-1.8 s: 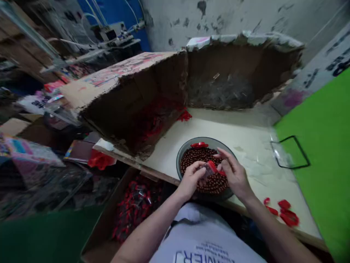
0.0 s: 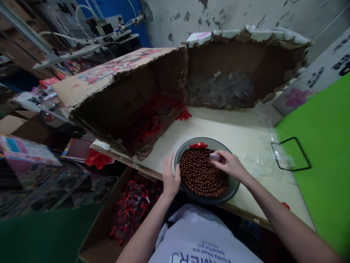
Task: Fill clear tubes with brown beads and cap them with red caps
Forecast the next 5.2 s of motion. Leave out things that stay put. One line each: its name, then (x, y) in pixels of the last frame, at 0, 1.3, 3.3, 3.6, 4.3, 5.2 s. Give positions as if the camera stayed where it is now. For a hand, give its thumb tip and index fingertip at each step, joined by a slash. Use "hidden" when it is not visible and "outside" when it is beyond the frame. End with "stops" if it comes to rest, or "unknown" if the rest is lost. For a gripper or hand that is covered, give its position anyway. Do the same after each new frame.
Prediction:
clear plastic tube: (214, 156) hidden (196, 154) (198, 154) (202, 158) (205, 165)
red cap: (202, 145) (202, 145) hidden hidden (216, 150) (207, 156)
left hand: (177, 165)/(172, 154) (187, 166)/(188, 156) (198, 162)/(196, 147) (203, 165)/(199, 147) (206, 163)/(205, 155) (210, 164)/(210, 159)
right hand: (213, 161)/(213, 156) (197, 169)/(192, 169) unknown

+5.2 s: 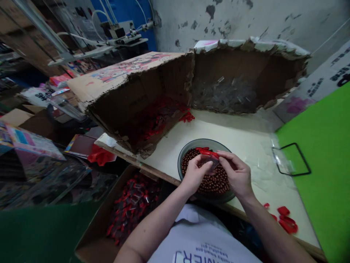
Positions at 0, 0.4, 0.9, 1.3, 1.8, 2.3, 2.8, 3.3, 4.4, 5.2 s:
clear plastic tube: (209, 164) (210, 164) (214, 167) (216, 170) (213, 166) (213, 170) (211, 176) (214, 184) hidden hidden
red cap: (212, 155) (214, 154) (217, 157) (221, 160) (220, 159) (218, 164) (219, 172) (221, 183) hidden hidden
clear plastic tube: hidden hidden hidden hidden hidden hidden hidden hidden (250, 158) (209, 168)
left hand: (214, 162)/(214, 158) (216, 162)/(215, 158) (217, 165)/(217, 161) (220, 167)/(219, 165) (215, 160)/(215, 161) (213, 163)/(214, 166) (212, 168)/(210, 173) (218, 171)/(214, 183) (171, 164)/(167, 155) (191, 163)/(192, 157)
right hand: (221, 158)/(217, 154) (219, 160)/(218, 150) (222, 164)/(220, 154) (222, 169)/(221, 158) (219, 168)/(220, 154) (227, 159)/(219, 156) (215, 148)/(210, 148) (218, 153)/(209, 153) (253, 159)/(249, 156) (214, 167)/(209, 165)

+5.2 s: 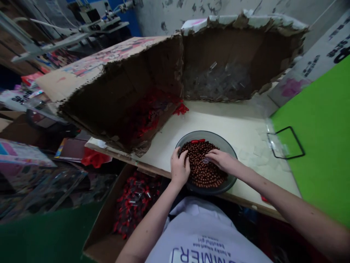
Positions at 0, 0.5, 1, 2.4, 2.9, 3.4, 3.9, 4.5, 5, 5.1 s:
clear plastic tube: (206, 160) (201, 161) (207, 156) (202, 160) (188, 151) (196, 154) (201, 160) (204, 161) (203, 163) (206, 165)
red cap: (198, 141) (198, 141) (198, 141) (198, 141) (194, 142) (208, 143) (203, 153) (209, 155) (206, 156) (210, 158)
left hand: (187, 157)/(188, 151) (187, 158)/(189, 152) (192, 157)/(194, 150) (203, 167)/(202, 159) (188, 153)/(186, 150) (198, 155)/(198, 151) (205, 160)/(207, 156) (207, 159)/(208, 156) (206, 161)/(206, 160) (208, 162)/(208, 161)
right hand: (211, 158)/(206, 157) (202, 164)/(199, 166) (209, 159)/(205, 153) (214, 163)/(214, 161) (197, 143)/(194, 142) (209, 146)/(205, 141) (210, 160)/(204, 147) (216, 161)/(209, 147) (236, 144)/(223, 140) (236, 147)/(224, 140)

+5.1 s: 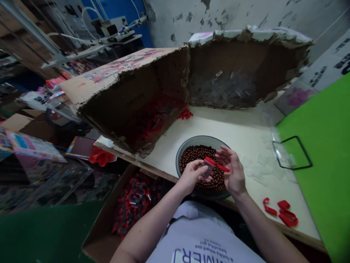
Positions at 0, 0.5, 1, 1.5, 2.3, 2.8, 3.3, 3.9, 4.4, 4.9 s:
clear plastic tube: (207, 169) (210, 182) (176, 177) hidden hidden hidden hidden hidden hidden hidden
red cap: (211, 161) (217, 182) (183, 175) hidden hidden hidden hidden hidden hidden hidden
gray bowl of brown beads: (207, 167) (207, 167) (207, 167) (207, 167) (207, 167) (207, 167) (208, 166) (207, 155) stops
left hand: (209, 166)/(210, 166) (211, 169)/(207, 184) (176, 168)/(178, 179) (139, 188)/(136, 183) unknown
right hand: (237, 153)/(226, 146) (215, 150)/(196, 150) (231, 148)/(219, 146) (235, 153)/(235, 150) (237, 161)/(236, 156) (220, 139)/(223, 133) (229, 164)/(233, 158) (229, 158)/(232, 152) (228, 156)/(231, 150) (249, 156)/(248, 153)

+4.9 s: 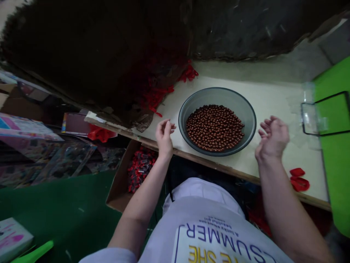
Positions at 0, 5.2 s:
left hand: (169, 122)/(170, 121) (125, 64)/(127, 65)
right hand: (273, 121)/(270, 118) (126, 67)/(127, 65)

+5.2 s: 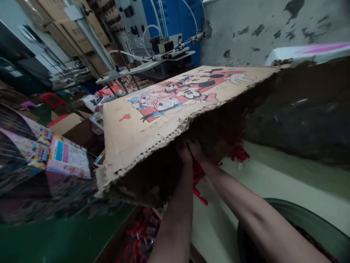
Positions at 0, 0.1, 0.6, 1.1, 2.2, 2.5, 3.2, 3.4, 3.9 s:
handful of red caps: hidden (189, 146) (303, 219) (277, 234) (275, 231) stops
left hand: (184, 138)/(184, 136) (187, 140)/(188, 138) (328, 227)/(320, 217) (315, 243)/(303, 228) outside outside/(258, 245) outside/(288, 262) outside/(281, 254) outside/(275, 245)
right hand: (183, 138)/(183, 136) (191, 137)/(189, 137) outside/(316, 207) outside outside outside outside outside outside

